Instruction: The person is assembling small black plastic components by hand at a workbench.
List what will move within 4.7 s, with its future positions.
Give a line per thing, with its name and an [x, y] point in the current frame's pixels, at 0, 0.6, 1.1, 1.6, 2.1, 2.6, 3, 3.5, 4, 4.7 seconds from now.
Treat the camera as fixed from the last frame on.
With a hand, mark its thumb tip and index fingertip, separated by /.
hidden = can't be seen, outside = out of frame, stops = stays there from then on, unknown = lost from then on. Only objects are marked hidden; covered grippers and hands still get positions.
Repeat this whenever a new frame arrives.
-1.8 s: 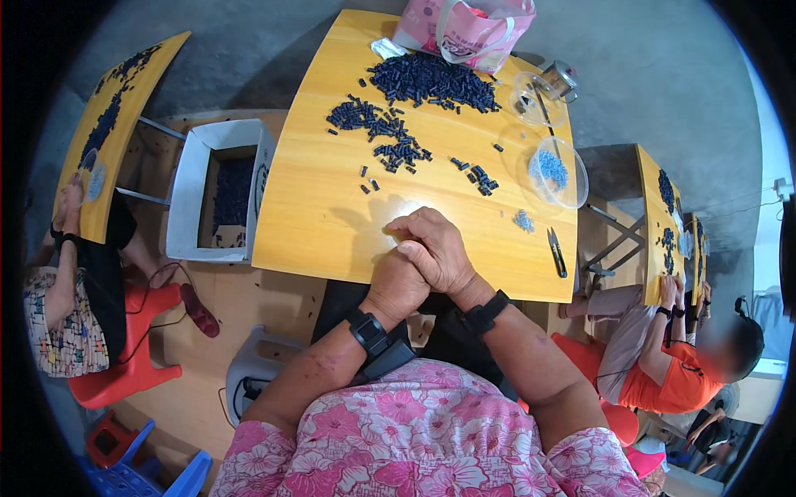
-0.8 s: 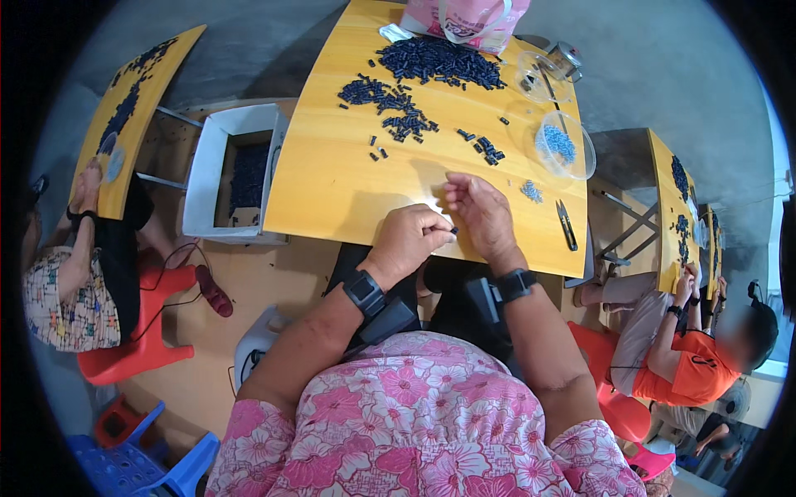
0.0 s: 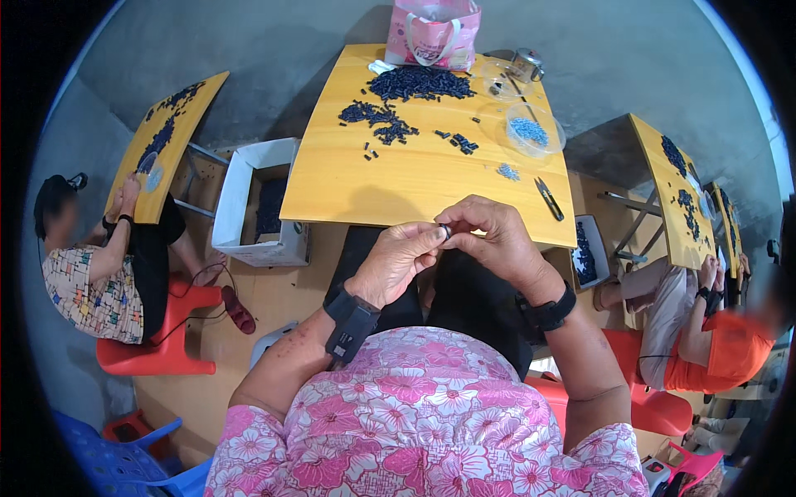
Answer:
small black plastic component: [445, 230] [556, 264] hidden hidden hidden hidden hidden hidden hidden hidden
small black plastic component: hidden hidden hidden hidden [468, 155] [465, 163] [459, 184] [457, 200] [459, 206] [455, 208]
left hand: [437, 229]/[444, 233] [437, 233]/[440, 240] outside [197, 276]/[226, 404] [414, 238]/[417, 233] [442, 222]/[444, 220] [435, 209]/[439, 206] [452, 207]/[453, 200] [455, 210]/[458, 202] [446, 210]/[456, 210]
right hand: [450, 240]/[442, 224] [553, 276]/[556, 258] [541, 274]/[543, 262] [500, 213]/[496, 206] [473, 159]/[471, 157] [471, 163]/[469, 162] [463, 189]/[464, 180] [462, 208]/[463, 198] [465, 213]/[470, 208] [457, 217]/[455, 199]

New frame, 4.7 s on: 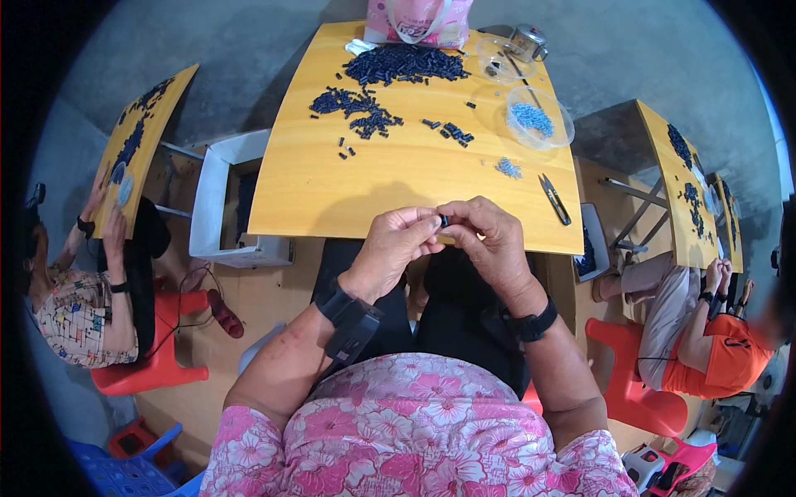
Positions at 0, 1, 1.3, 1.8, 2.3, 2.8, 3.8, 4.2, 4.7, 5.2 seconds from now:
right hand: [446, 231]/[443, 211] [489, 170]/[490, 172] [486, 173]/[487, 174] [451, 205]/[452, 198] [450, 214]/[447, 205] [451, 213]/[448, 206] [449, 217]/[445, 207] [449, 222]/[447, 210] [451, 221]/[442, 212] [475, 161]/[477, 155]

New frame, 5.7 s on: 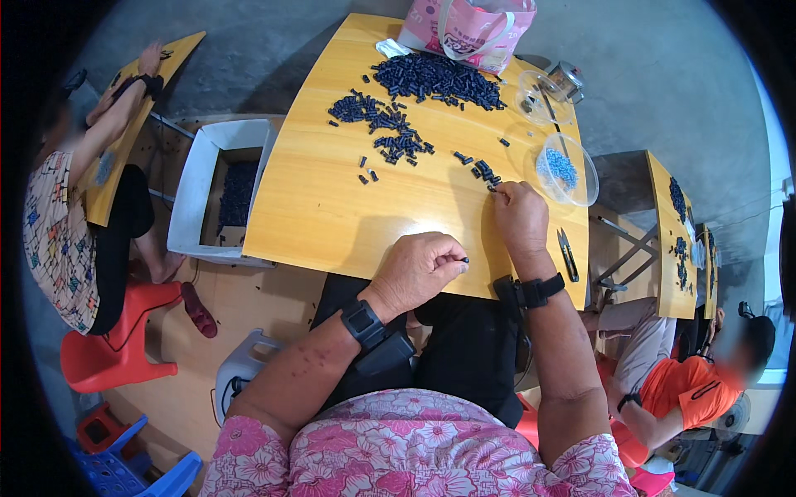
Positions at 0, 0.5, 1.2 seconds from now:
small black plastic component: [493, 188] [477, 224] hidden
right hand: [498, 194]/[499, 192] [483, 231]/[487, 235] [466, 251]/[467, 246]

